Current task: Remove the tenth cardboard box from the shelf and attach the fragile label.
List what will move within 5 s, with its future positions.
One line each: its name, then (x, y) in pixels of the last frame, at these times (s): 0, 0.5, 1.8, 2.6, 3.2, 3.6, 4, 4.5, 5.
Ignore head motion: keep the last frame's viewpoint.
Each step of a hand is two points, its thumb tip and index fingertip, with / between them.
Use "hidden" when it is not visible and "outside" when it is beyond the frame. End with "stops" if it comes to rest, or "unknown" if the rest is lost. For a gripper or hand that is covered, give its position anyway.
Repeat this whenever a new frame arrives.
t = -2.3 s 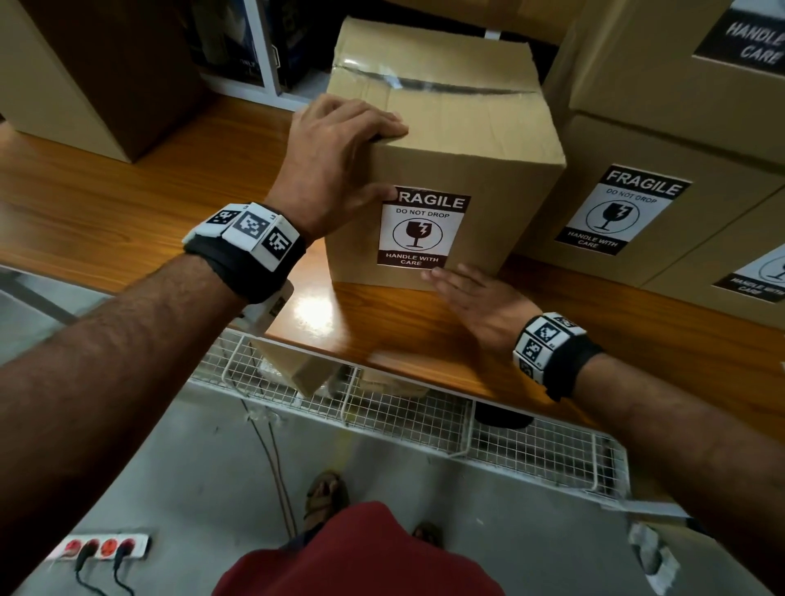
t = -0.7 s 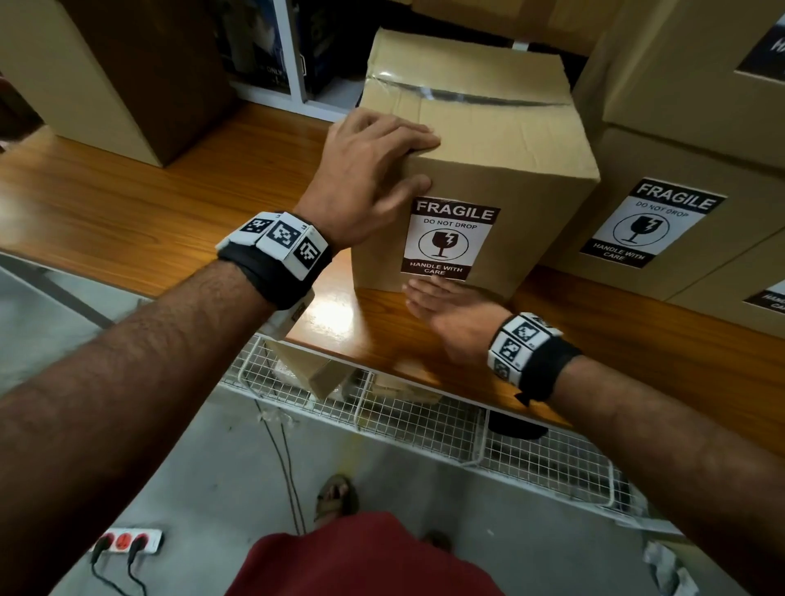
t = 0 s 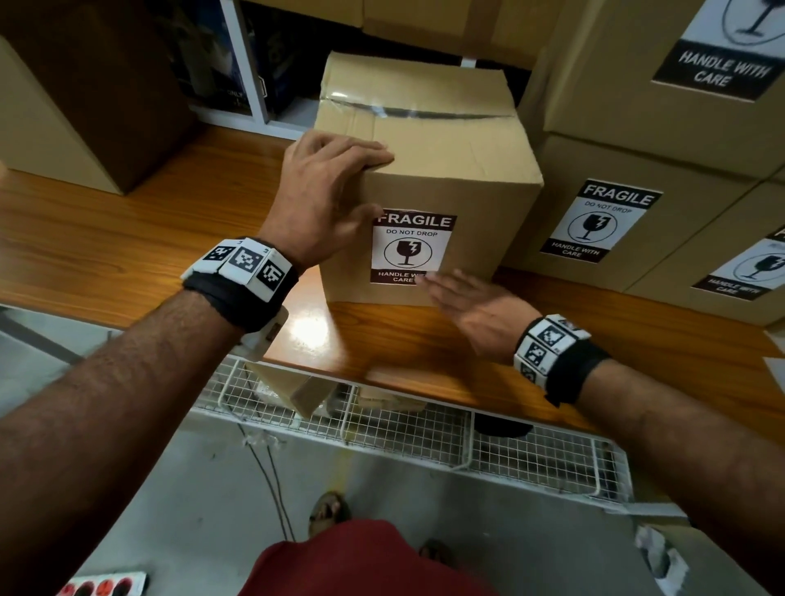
cardboard box with fragile label: (420, 184) (422, 182) (420, 179) (402, 154) (429, 140) (429, 136) (433, 124) (473, 166) (473, 166)
left hand: (378, 209)/(385, 152) (337, 181)/(382, 154) (374, 212)/(368, 140) (331, 184)/(314, 81) (362, 155)/(356, 64) (366, 152)/(360, 64) (379, 141)/(344, 54) (62, 71)/(26, 36) outside
right hand: (466, 322)/(423, 291) (417, 272)/(377, 234) (496, 215)/(543, 157) (462, 179)/(487, 114) (511, 167)/(536, 103) (511, 183)/(512, 119) (456, 154)/(483, 99) (222, 78)/(224, 40) outside

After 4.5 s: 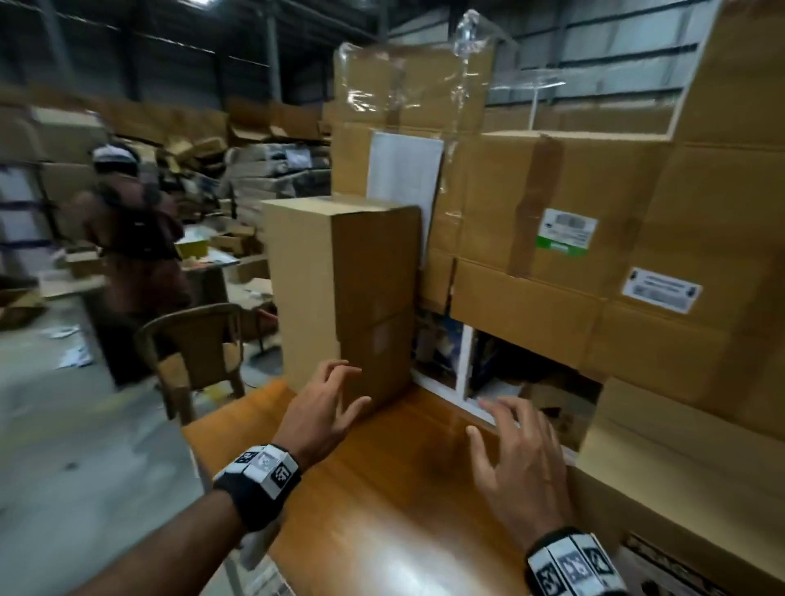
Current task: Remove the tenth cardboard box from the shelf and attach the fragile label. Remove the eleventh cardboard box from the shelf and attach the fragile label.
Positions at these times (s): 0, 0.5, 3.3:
taped cardboard box: (340, 264) (340, 264) (418, 529)
left hand: (369, 399)/(359, 371) (279, 268)/(252, 219) outside/(326, 522)
right hand: (471, 433)/(481, 406) (327, 258)/(351, 208) outside

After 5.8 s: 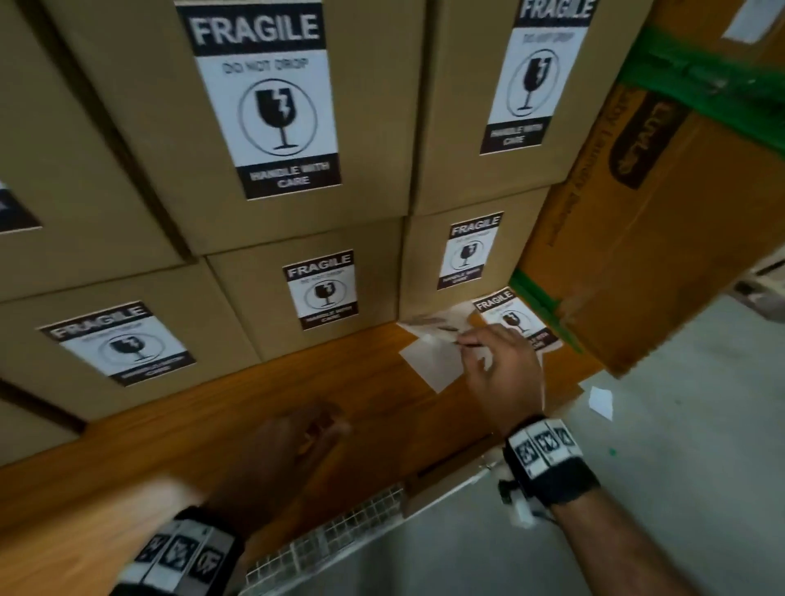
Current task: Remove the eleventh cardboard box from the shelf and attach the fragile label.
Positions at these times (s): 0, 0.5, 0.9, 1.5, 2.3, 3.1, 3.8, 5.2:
fragile label sticker: (454, 328) (59, 538) outside outside outside outside outside outside
left hand: (343, 431)/(345, 421) outside outside outside outside outside outside outside
right hand: (469, 348)/(461, 342) outside outside outside outside outside outside outside

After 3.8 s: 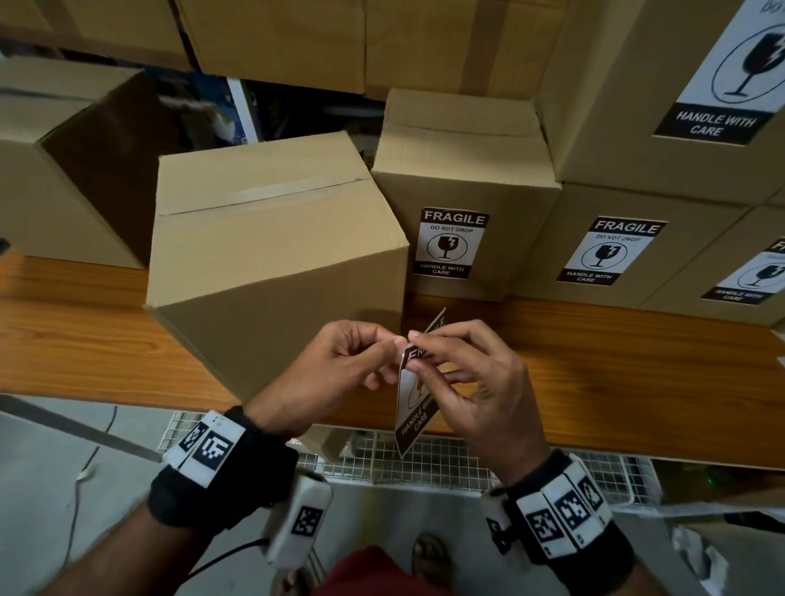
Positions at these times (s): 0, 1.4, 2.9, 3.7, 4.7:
fragile label sticker: (418, 383) (438, 386) (599, 388) (360, 411) (312, 343)
white label backing paper: hidden (480, 363) outside hidden hidden
left hand: (400, 340)/(409, 361) (441, 338)/(441, 355) (541, 321)/(535, 313) (328, 408)/(317, 416) (288, 348)/(260, 344)
right hand: (417, 365)/(415, 332) (509, 392)/(499, 376) (648, 416)/(649, 400) (385, 390)/(382, 323) (336, 331)/(345, 317)

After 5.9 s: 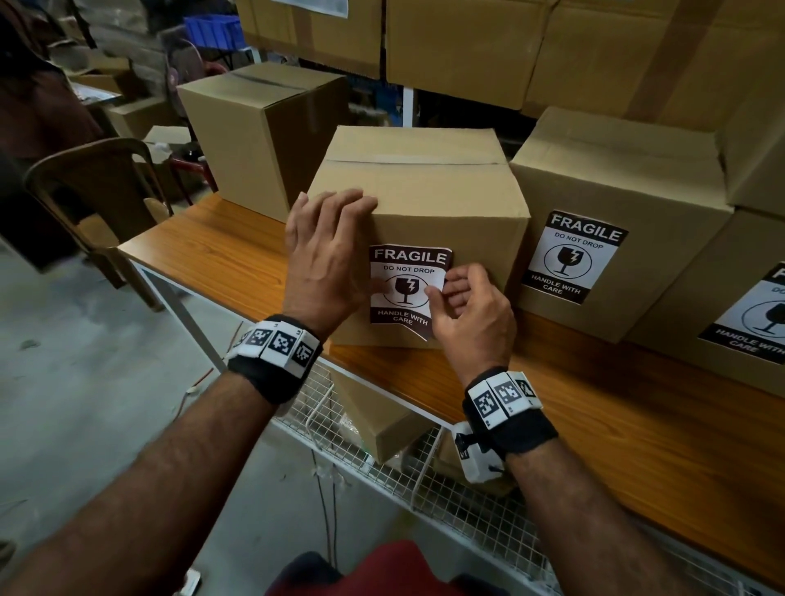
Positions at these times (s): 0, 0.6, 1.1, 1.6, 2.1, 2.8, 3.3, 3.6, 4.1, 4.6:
fragile label sticker: (407, 289) (408, 281) (408, 280) (404, 278) (409, 282) (411, 278) (409, 274) (408, 280) (396, 269) (403, 270)
left hand: (391, 282)/(366, 201) (391, 246)/(371, 205) (424, 264)/(366, 214) (365, 225)/(372, 200) (357, 212)/(369, 200) (384, 233)/(370, 201) (382, 229)/(371, 202) (368, 209)/(369, 197) (330, 183)/(367, 191) (376, 221)/(369, 196)
right hand: (427, 287)/(448, 279) (430, 250)/(463, 208) (431, 252)/(466, 211) (425, 313)/(403, 258) (407, 352)/(373, 321) (469, 349)/(424, 326) (449, 330)/(402, 293) (410, 346)/(375, 324) (420, 289)/(376, 251) (489, 303)/(449, 249)

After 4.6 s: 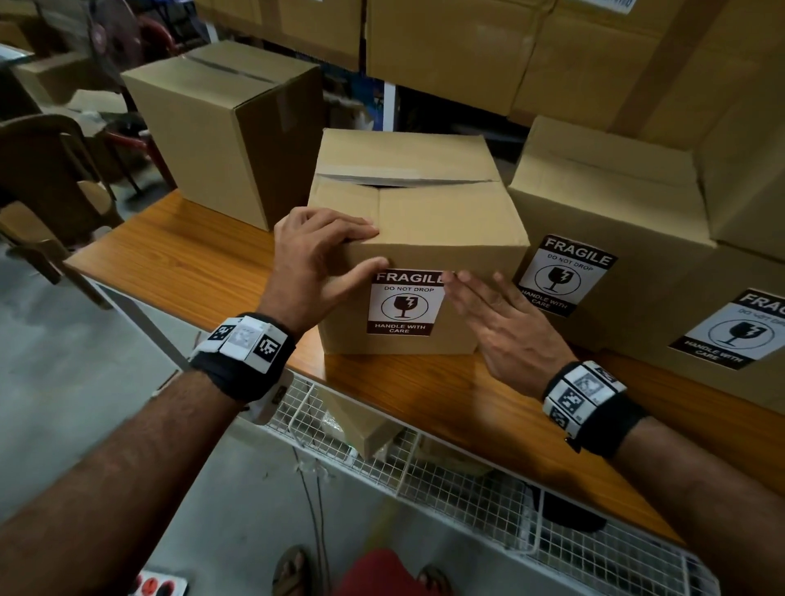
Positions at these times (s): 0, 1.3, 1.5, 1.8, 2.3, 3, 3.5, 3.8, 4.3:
taped cardboard box: (411, 243) (412, 240) (412, 240) (410, 238) (405, 230) (407, 229) (392, 228) (360, 154) outside
fragile label sticker: (406, 302) (406, 295) (405, 297) (409, 294) (410, 288) (409, 284) (391, 279) (350, 204) outside
left hand: (382, 261)/(371, 230) (356, 233)/(371, 221) (378, 263)/(371, 223) (381, 293)/(366, 227) (379, 291)/(367, 218) (364, 283)/(327, 218) (348, 293)/(297, 225) (299, 227)/(230, 125) (374, 22)/outside
right hand: (489, 330)/(452, 280) (406, 361)/(370, 335) (441, 329)/(396, 287) (483, 349)/(450, 300) (458, 368)/(424, 332) (459, 261)/(482, 211) (435, 280)/(495, 201) (410, 211)/(518, 126) outside

